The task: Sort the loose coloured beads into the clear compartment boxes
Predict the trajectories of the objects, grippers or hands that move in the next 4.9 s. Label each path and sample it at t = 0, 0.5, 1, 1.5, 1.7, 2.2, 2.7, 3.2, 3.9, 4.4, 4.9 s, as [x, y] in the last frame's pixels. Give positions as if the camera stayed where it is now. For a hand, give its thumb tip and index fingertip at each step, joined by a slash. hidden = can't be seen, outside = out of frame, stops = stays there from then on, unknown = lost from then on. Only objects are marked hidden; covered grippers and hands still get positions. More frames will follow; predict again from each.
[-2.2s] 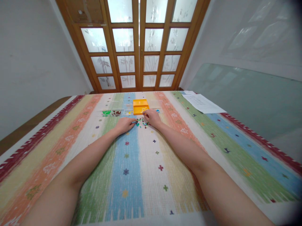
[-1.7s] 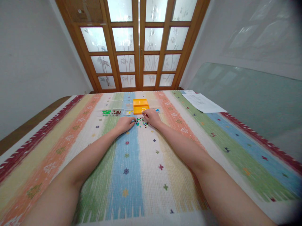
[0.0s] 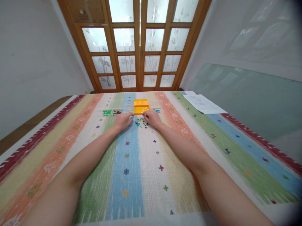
green bead: [133, 116] [108, 108] hidden hidden hidden hidden hidden hidden hidden hidden hidden
brown bead: hidden hidden hidden hidden hidden hidden [134, 121] [122, 111] hidden hidden hidden
left hand: [133, 118]/[133, 116] [109, 110]/[109, 109] [112, 110]/[112, 109] [122, 114]/[123, 112] [125, 116]/[127, 113] [134, 123]/[136, 121] [133, 122]/[134, 122] [122, 113]/[123, 113] [122, 113]/[122, 112] [132, 121]/[132, 121] [134, 124]/[135, 125]
right hand: [144, 116]/[142, 116] [143, 118]/[140, 118] [136, 124]/[135, 123] [134, 125]/[135, 125] [134, 125]/[134, 125] [153, 109]/[152, 110] [152, 111]/[152, 112] [143, 118]/[142, 118] [142, 120]/[142, 121] [137, 121]/[137, 122] [141, 117]/[141, 119]

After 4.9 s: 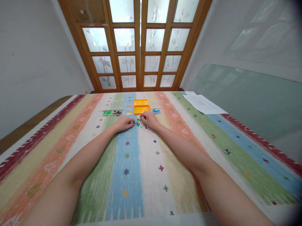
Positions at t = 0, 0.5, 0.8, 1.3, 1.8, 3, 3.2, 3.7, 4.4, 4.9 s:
green bead: [135, 123] [112, 109] [106, 109] hidden hidden hidden hidden hidden hidden hidden
green bead: hidden hidden hidden hidden [138, 125] [102, 110] hidden hidden hidden hidden
left hand: [134, 125]/[135, 125] [112, 110]/[112, 110] [106, 110]/[105, 110] [127, 116]/[128, 115] [136, 126]/[138, 126] [101, 111]/[101, 111] [102, 113]/[101, 113] [107, 110]/[108, 111] [130, 118]/[130, 118] [130, 119]/[130, 119]
right hand: [141, 117]/[141, 119] [142, 118]/[141, 119] [142, 118]/[141, 119] [142, 118]/[141, 119] [142, 117]/[141, 118] [142, 118]/[141, 119] [142, 118]/[141, 120] [143, 118]/[141, 120] [137, 124]/[138, 123] [136, 124]/[137, 124]

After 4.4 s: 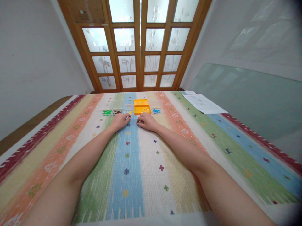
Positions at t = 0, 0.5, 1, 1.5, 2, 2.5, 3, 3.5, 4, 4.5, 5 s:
blue bead: hidden [136, 124] [152, 109] [160, 108] hidden hidden hidden hidden hidden hidden hidden
green bead: hidden hidden hidden hidden hidden hidden hidden hidden hidden [132, 116] [108, 107]
left hand: [130, 118]/[130, 118] [131, 119]/[130, 119] [135, 123]/[136, 123] [135, 124]/[136, 124] [123, 115]/[124, 114] [117, 111]/[117, 111] [128, 116]/[129, 115] [135, 121]/[135, 120] [136, 120]/[136, 120] [132, 118]/[132, 118] [109, 108]/[109, 108]
right hand: [137, 124]/[138, 123] [137, 124]/[137, 124] [153, 109]/[152, 110] [162, 108]/[160, 109] [157, 109]/[156, 110] [149, 113]/[148, 114] [141, 120]/[140, 120] [140, 120]/[140, 120] [138, 119]/[138, 120] [140, 118]/[140, 119] [143, 117]/[143, 118]

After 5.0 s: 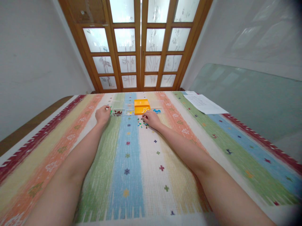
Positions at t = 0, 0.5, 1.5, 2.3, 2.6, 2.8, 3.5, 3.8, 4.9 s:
green bead: hidden hidden hidden [134, 120] [135, 120] [133, 118] [103, 110] hidden hidden
left hand: [110, 108]/[109, 108] [105, 110]/[106, 109] [136, 122]/[139, 120] [133, 121]/[135, 120] [134, 122]/[135, 121] [133, 120]/[133, 120] [102, 111]/[101, 112] [103, 110]/[102, 111] [137, 121]/[138, 120]
right hand: [144, 117]/[143, 119] [142, 121]/[140, 122] [150, 110]/[149, 111] [150, 111]/[148, 111] [148, 112]/[147, 112] [148, 113]/[146, 113] [148, 114]/[146, 114] [147, 114]/[145, 114] [144, 116]/[143, 117]

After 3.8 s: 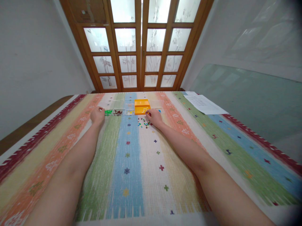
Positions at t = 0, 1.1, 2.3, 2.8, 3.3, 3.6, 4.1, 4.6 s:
left hand: [104, 109]/[103, 110] [137, 121]/[138, 120] [108, 109]/[108, 109] [105, 112]/[104, 112] [127, 115]/[126, 116] [132, 120]/[133, 120] [138, 125]/[139, 124] [136, 123]/[137, 122]
right hand: [147, 114]/[146, 114] [144, 116]/[143, 117] [144, 117]/[144, 118] [144, 117]/[143, 118] [141, 121]/[142, 122] [139, 124]/[141, 123] [143, 118]/[144, 120] [142, 119]/[142, 120]

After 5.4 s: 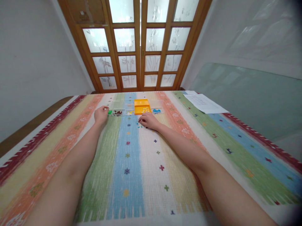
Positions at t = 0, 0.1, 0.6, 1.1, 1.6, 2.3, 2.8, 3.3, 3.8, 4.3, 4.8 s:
green bead: [109, 108] [105, 108] [101, 111] hidden hidden hidden hidden hidden hidden hidden hidden
blue bead: hidden hidden hidden hidden hidden hidden [139, 121] [160, 107] hidden hidden hidden
left hand: [108, 109]/[108, 109] [104, 109]/[105, 109] [101, 112]/[100, 111] [101, 112]/[100, 113] [106, 110]/[107, 111] [126, 116]/[126, 116] [128, 117]/[128, 118] [129, 119]/[130, 119] [130, 120]/[130, 120] [130, 120]/[130, 120] [136, 124]/[138, 123]
right hand: [140, 122]/[139, 122] [140, 122]/[139, 123] [140, 122]/[139, 123] [140, 122]/[139, 123] [141, 122]/[140, 123] [140, 126]/[139, 126] [141, 121]/[140, 121] [161, 107]/[161, 108] [148, 112]/[148, 112] [138, 125]/[137, 124] [153, 109]/[153, 108]

